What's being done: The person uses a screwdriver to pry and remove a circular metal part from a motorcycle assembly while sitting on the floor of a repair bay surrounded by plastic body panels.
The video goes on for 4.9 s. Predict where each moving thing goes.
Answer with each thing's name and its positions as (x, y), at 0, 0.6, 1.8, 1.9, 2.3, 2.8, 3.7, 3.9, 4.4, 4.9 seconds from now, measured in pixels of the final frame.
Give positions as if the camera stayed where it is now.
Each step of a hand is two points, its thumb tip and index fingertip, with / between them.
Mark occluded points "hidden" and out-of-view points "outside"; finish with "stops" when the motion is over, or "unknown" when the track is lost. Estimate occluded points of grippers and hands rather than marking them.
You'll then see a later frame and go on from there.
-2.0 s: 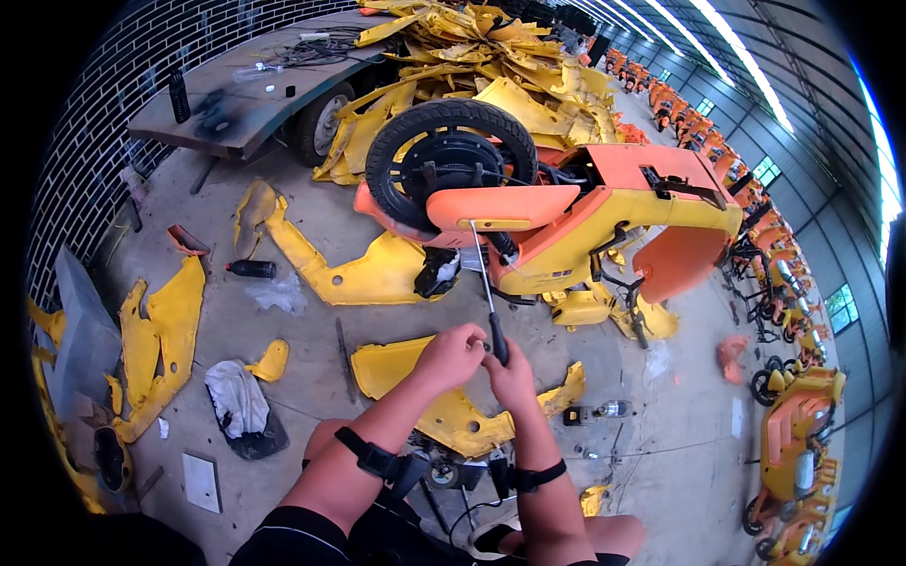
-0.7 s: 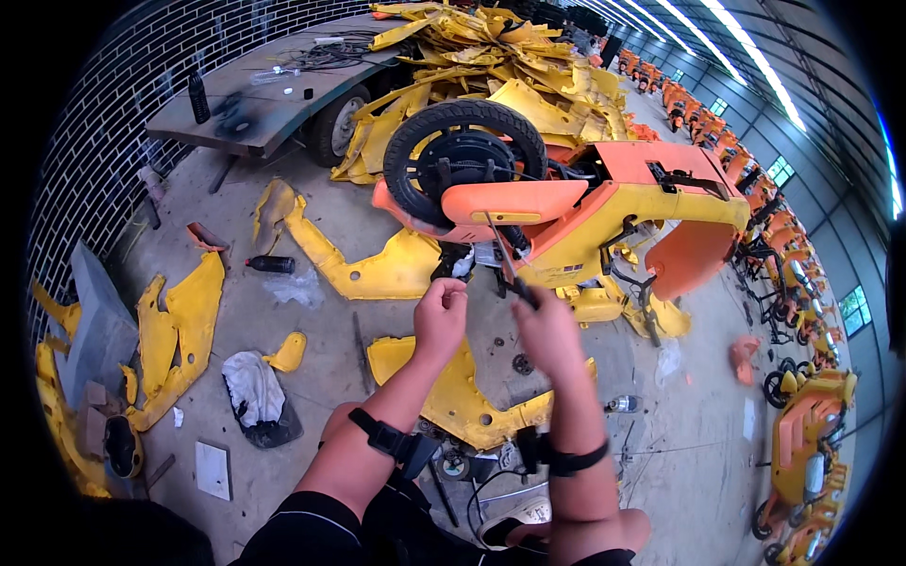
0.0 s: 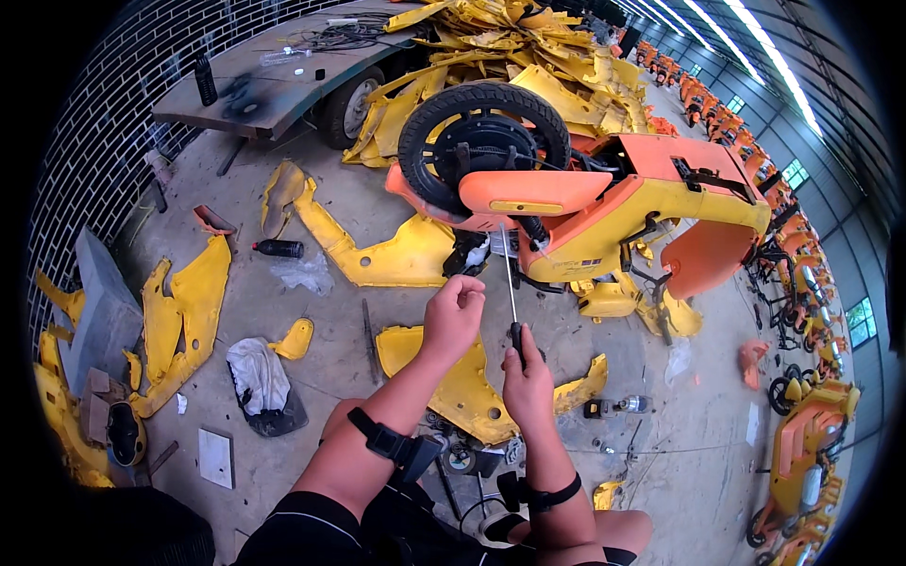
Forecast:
long flathead screwdriver with black handle: (512, 297) (521, 290) (619, 435) (634, 436) (631, 435) (616, 431) (566, 454) (557, 450) (526, 441) (517, 441)
left hand: (479, 294)/(479, 289) (487, 289)/(488, 285) (552, 361)/(560, 357) (572, 381)/(580, 377) (560, 401)/(562, 397) (554, 402)/(555, 395) (527, 404)/(526, 389) (517, 403)/(516, 387) (529, 404)/(528, 390) (518, 378)/(512, 361)
right hand: (512, 351)/(525, 327) (522, 347)/(536, 319) (620, 451)/(625, 438) (634, 451)/(639, 440) (617, 458)/(624, 457) (596, 460)/(601, 463) (577, 464)/(583, 459) (566, 461)/(572, 457) (528, 448)/(531, 449) (524, 448)/(523, 453)

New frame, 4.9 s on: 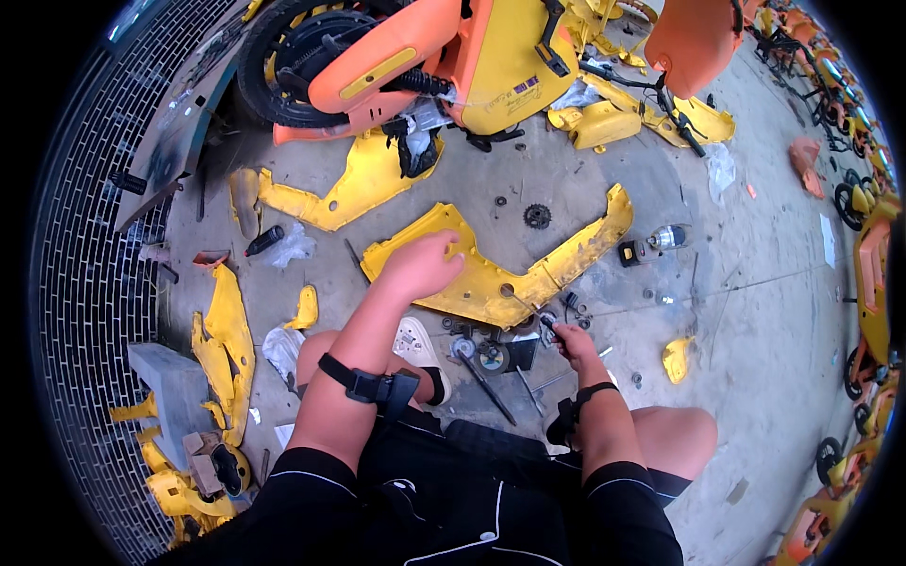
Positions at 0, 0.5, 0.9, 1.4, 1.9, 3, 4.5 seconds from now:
long flathead screwdriver with black handle: (542, 320) (517, 297) (561, 243) (577, 246) (519, 337) (531, 193) (529, 318)
long yellow body panel with round hole: (488, 287) (462, 258) (428, 204) (426, 244) (434, 257) (432, 202) (456, 243)
left hand: (458, 259)/(451, 241) (434, 253)/(426, 237) (406, 233)/(400, 217) (387, 243)/(383, 226) (409, 257)/(405, 237) (438, 252)/(434, 230) (443, 278)/(441, 255)
right hand: (552, 325)/(553, 332) (542, 308)/(541, 315) (588, 238)/(589, 248) (563, 242)/(564, 235) (536, 363)/(537, 358) (546, 242)/(537, 239) (531, 341)/(538, 338)

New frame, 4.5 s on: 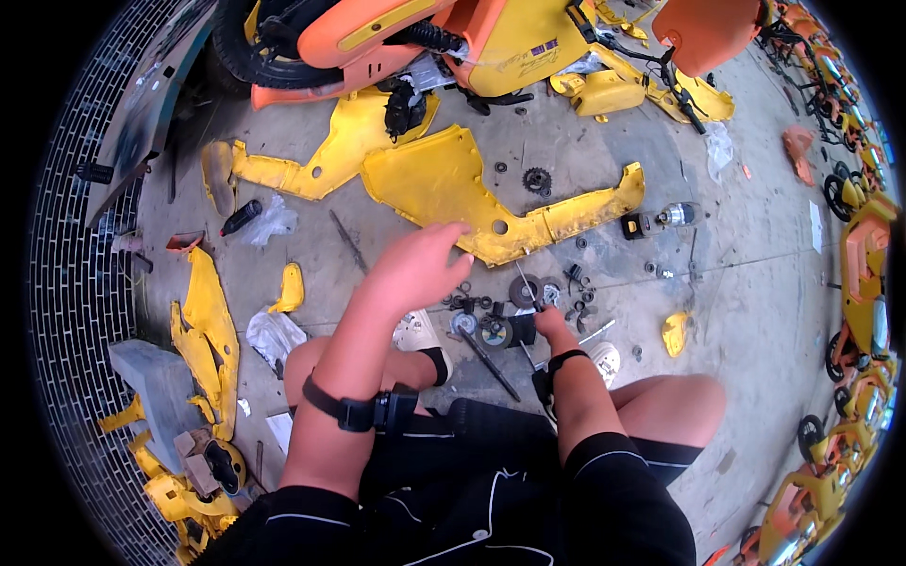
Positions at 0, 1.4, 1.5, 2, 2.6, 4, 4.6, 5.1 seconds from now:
long flathead screwdriver with black handle: (531, 290) (532, 177) (529, 176) (519, 159) (545, 149) (658, 307) (624, 306) (608, 315)
long yellow body panel with round hole: (481, 218) (495, 167) (497, 185) (498, 163) (506, 129) (513, 115) stops
left hand: (468, 258)/(462, 230) (538, 259)/(535, 231) (538, 262)/(536, 234) (529, 262)/(528, 233) (533, 261)/(532, 233) (513, 279)/(514, 249) (523, 293)/(524, 266) (529, 289)/(530, 261)
right hand: (533, 314)/(539, 310) (549, 223)/(545, 215) (545, 218)/(539, 211) (526, 186)/(523, 184) (547, 164)/(550, 172) (678, 315)/(686, 303) (646, 311)/(644, 300) (621, 312)/(628, 311)

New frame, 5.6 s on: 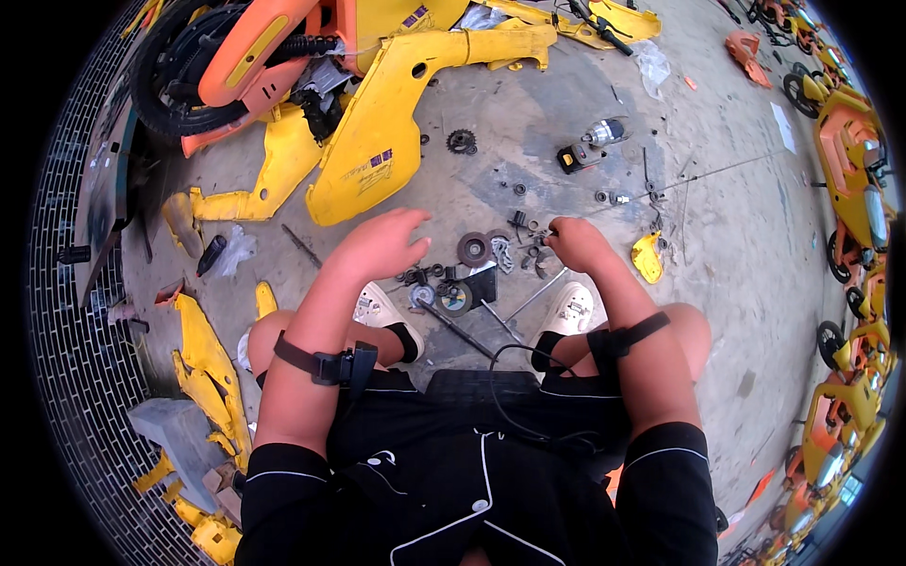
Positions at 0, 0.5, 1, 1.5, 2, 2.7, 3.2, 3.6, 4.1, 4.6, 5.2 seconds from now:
long flathead screwdriver with black handle: (538, 243) (537, 247) (520, 230) (511, 235) (502, 239) (504, 245) (500, 248) (502, 252) (501, 252) (502, 253) (503, 243)
right hand: (547, 240)/(557, 238) (546, 245)/(555, 243) (527, 236)/(535, 232) (522, 234)/(527, 227) (520, 234)/(524, 228) (518, 238)/(526, 236) (512, 246)/(521, 243) (520, 260)/(525, 257) (521, 264)/(522, 264) (522, 268)/(520, 265) (524, 253)/(524, 249)

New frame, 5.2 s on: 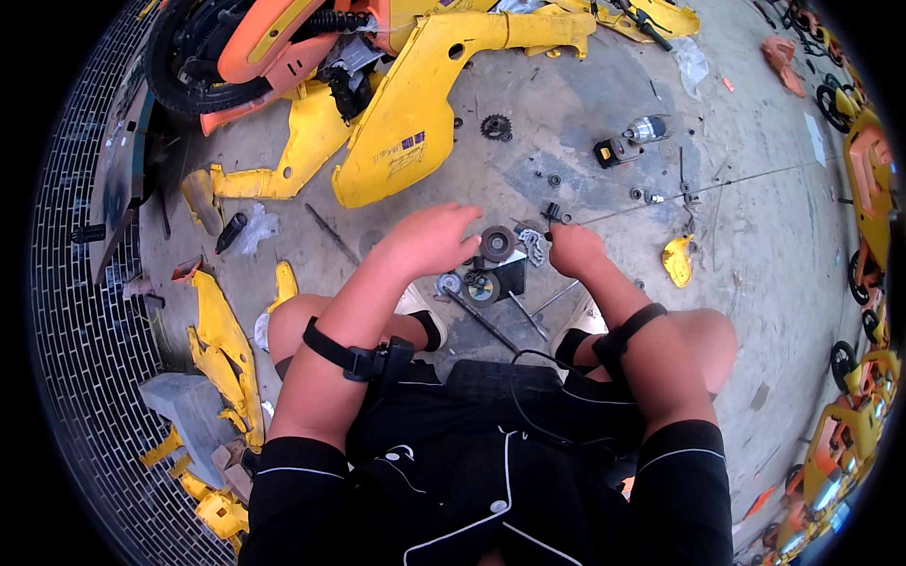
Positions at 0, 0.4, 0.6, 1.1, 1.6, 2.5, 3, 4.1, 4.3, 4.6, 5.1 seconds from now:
long flathead screwdriver with black handle: (538, 236) (538, 237) (538, 232) (532, 236) (521, 250) (517, 255) (517, 254) (515, 269) (512, 267) (472, 243) (545, 148)
dark brown grinding disc: (497, 243) (497, 243) (497, 243) (493, 249) (488, 259) (484, 262) (483, 262) (484, 257) (478, 256) (434, 236) (497, 145)
left hand: (473, 240)/(476, 215) (471, 238)/(474, 213) (468, 241)/(470, 215) (471, 239)/(474, 214) (474, 240)/(477, 214) (473, 240)/(476, 217) (471, 241)/(473, 217) (477, 244)/(479, 220) (473, 241)/(475, 217) (405, 166)/(399, 143) (335, 113)/(367, 107)
right hand: (559, 248)/(558, 244) (558, 246)/(557, 245) (564, 240)/(557, 234) (566, 242)/(559, 236) (555, 253)/(550, 248) (551, 258)/(548, 254) (549, 259)/(544, 250) (544, 279)/(541, 275) (538, 277)/(536, 270) (509, 261)/(506, 248) (644, 203)/(636, 176)

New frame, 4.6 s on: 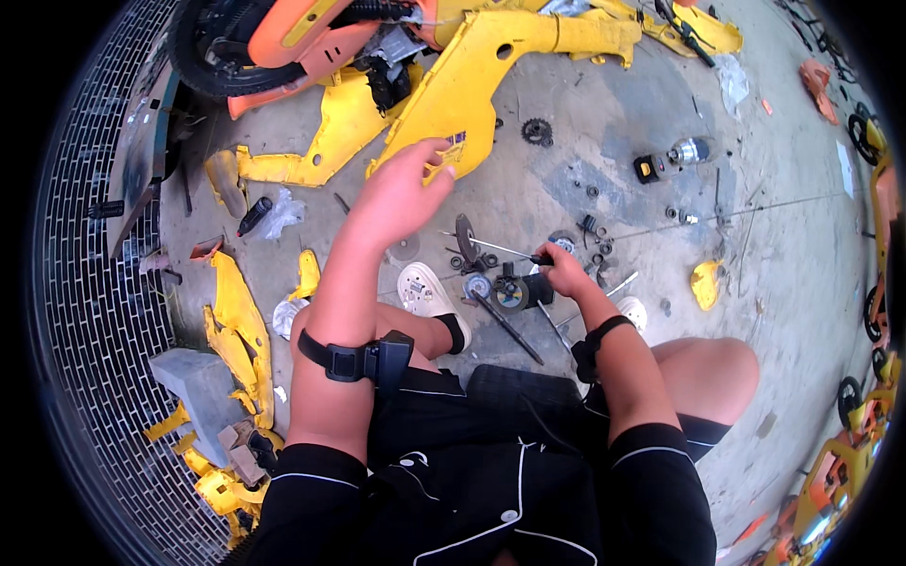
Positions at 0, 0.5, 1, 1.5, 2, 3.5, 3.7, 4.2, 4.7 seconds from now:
long flathead screwdriver with black handle: (504, 249) (601, 174) (609, 224) (699, 222) (658, 166) (613, 232) (615, 237) (610, 236) (592, 238)
dark brown grinding disc: (466, 239) (550, 207) (582, 335) (524, 189) (500, 164) (482, 171) (489, 178) (496, 189) (482, 188)
left hand: (448, 174)/(441, 148) (376, 114)/(410, 108) (520, 254)/(589, 168) (484, 224)/(541, 128) (551, 212)/(468, 103) (502, 206)/(492, 123) (503, 207)/(502, 131) (510, 218)/(502, 139) (505, 215)/(484, 139)
right hand: (540, 270)/(538, 257) (693, 242)/(689, 214) (707, 298)/(714, 271) (742, 277)/(753, 255) (677, 264)/(669, 247) (663, 287)/(662, 274) (667, 292)/(666, 281) (662, 287)/(659, 272) (633, 288)/(632, 272)

